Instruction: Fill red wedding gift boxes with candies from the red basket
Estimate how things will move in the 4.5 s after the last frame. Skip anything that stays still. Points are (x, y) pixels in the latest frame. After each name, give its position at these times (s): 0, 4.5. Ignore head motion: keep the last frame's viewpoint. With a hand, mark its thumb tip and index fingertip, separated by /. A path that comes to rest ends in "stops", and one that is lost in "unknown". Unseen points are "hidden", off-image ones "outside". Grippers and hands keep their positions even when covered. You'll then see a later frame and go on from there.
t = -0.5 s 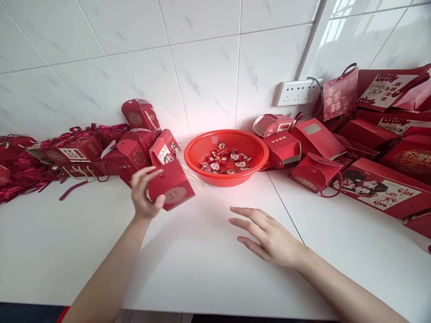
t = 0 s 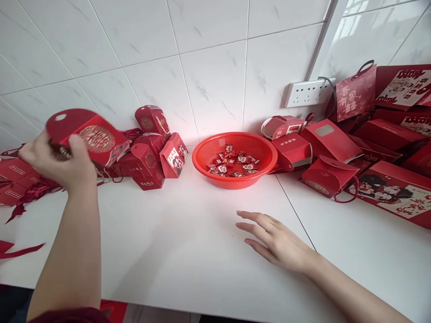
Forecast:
red gift box with gold rope handle: (91, 139) (143, 120)
left hand: (77, 142)/(58, 133) outside
right hand: (252, 240)/(239, 229) (334, 176)/(333, 176)

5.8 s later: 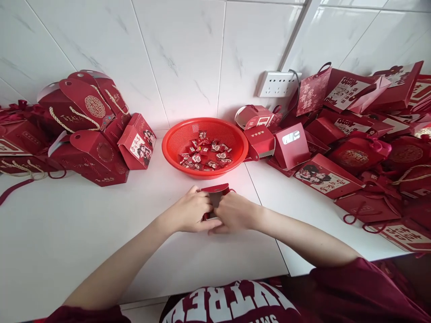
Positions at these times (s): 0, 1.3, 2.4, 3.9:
red gift box with dark red cord: (214, 201) (205, 206) stops
left hand: (221, 225)/(209, 220) (196, 217)/(194, 204) (207, 221)/(195, 212) (207, 228)/(198, 206)
right hand: (208, 231)/(219, 219) (224, 197)/(229, 195) (223, 187)/(221, 192) (204, 161)/(200, 154)

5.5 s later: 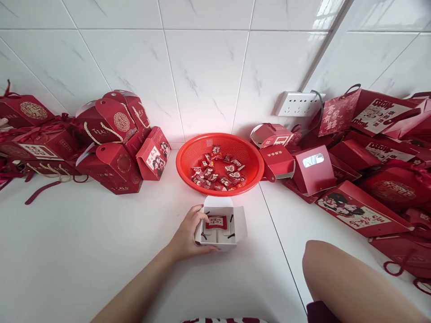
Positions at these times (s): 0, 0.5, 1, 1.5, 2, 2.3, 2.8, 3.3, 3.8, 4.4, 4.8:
white packet marked CANDY: hidden hidden hidden hidden hidden hidden (229, 176) (223, 228) stops

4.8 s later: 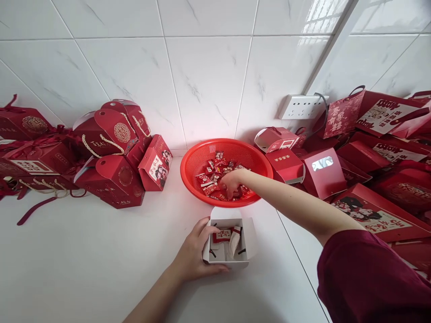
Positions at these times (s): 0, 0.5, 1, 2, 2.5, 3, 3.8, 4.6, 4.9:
red gift box with dark red cord: (228, 240) (227, 240) (231, 249) (237, 249) (237, 245) (236, 246) (245, 256) (258, 282) (262, 290)
red and white patterned candy: hidden hidden (220, 193) (239, 193) (238, 197) (227, 243) (227, 243) hidden hidden
left hand: (228, 274)/(221, 233) (228, 271)/(221, 233) (229, 271)/(223, 238) (232, 270)/(226, 226) (232, 271)/(227, 225) (231, 271)/(227, 225) (200, 256)/(211, 232) (238, 294)/(240, 260) (233, 288)/(239, 268)
right hand: (226, 198)/(229, 191) (217, 190)/(208, 185) (227, 201)/(217, 201) (244, 200)/(249, 199) (248, 205)/(244, 203) (253, 206)/(246, 206) (268, 233)/(258, 212) (255, 241)/(246, 233) (260, 256)/(244, 244)

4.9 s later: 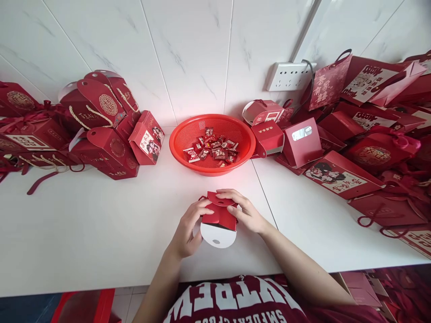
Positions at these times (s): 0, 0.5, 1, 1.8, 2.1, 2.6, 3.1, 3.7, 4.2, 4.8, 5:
red gift box with dark red cord: (220, 216) (214, 212) (205, 212) (54, 116) (60, 120) (69, 130) (71, 131) (70, 127) stops
small red gift box with gold band: (267, 138) (267, 138) (267, 138) (267, 138) (267, 138) (267, 138) (267, 138) (267, 138) (266, 135) (252, 196) (221, 205)
left hand: (207, 228)/(213, 215) (216, 221)/(214, 203) (211, 224)/(208, 204) (67, 113)/(33, 105) (96, 128)/(18, 103) (111, 149)/(58, 154) (114, 154)/(66, 155) (123, 163)/(70, 162) (167, 193)/(171, 184) (188, 190)/(194, 182) (218, 201)/(225, 189)
right hand: (229, 205)/(218, 197) (225, 204)/(216, 197) (224, 212)/(215, 199) (227, 204)/(220, 200) (225, 203)/(219, 201) (225, 203)/(219, 201) (226, 203)/(220, 201) (239, 189)/(232, 183) (279, 148)/(274, 144) (262, 169)/(252, 167) (229, 193)/(221, 187)

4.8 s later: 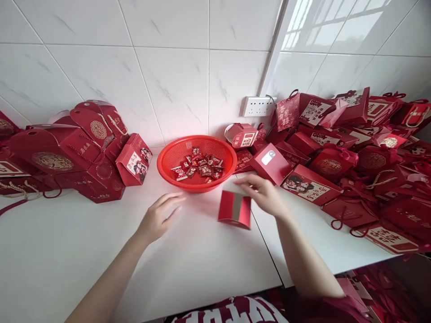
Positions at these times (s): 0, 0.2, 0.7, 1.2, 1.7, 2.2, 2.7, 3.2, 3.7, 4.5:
small red gift box with gold band: (235, 209) (208, 220) (209, 225) (211, 225) (212, 216) (195, 215) (193, 214) (196, 219) (196, 222) (197, 217)
left hand: (177, 209)/(183, 201) (206, 217)/(211, 205) (210, 231)/(217, 222) (216, 237)/(214, 231) (212, 233)/(204, 239) (181, 221)/(184, 221) (179, 214)/(178, 220) (186, 220)/(183, 227) (192, 245)/(182, 231) (194, 232)/(194, 231)
right hand: (243, 184)/(235, 183) (215, 209)/(208, 203) (217, 212)/(209, 211) (214, 211)/(207, 215) (226, 200)/(229, 206) (216, 208)/(218, 207) (214, 210)/(214, 203) (215, 220)/(212, 216) (208, 234)/(212, 217) (210, 233)/(215, 239)

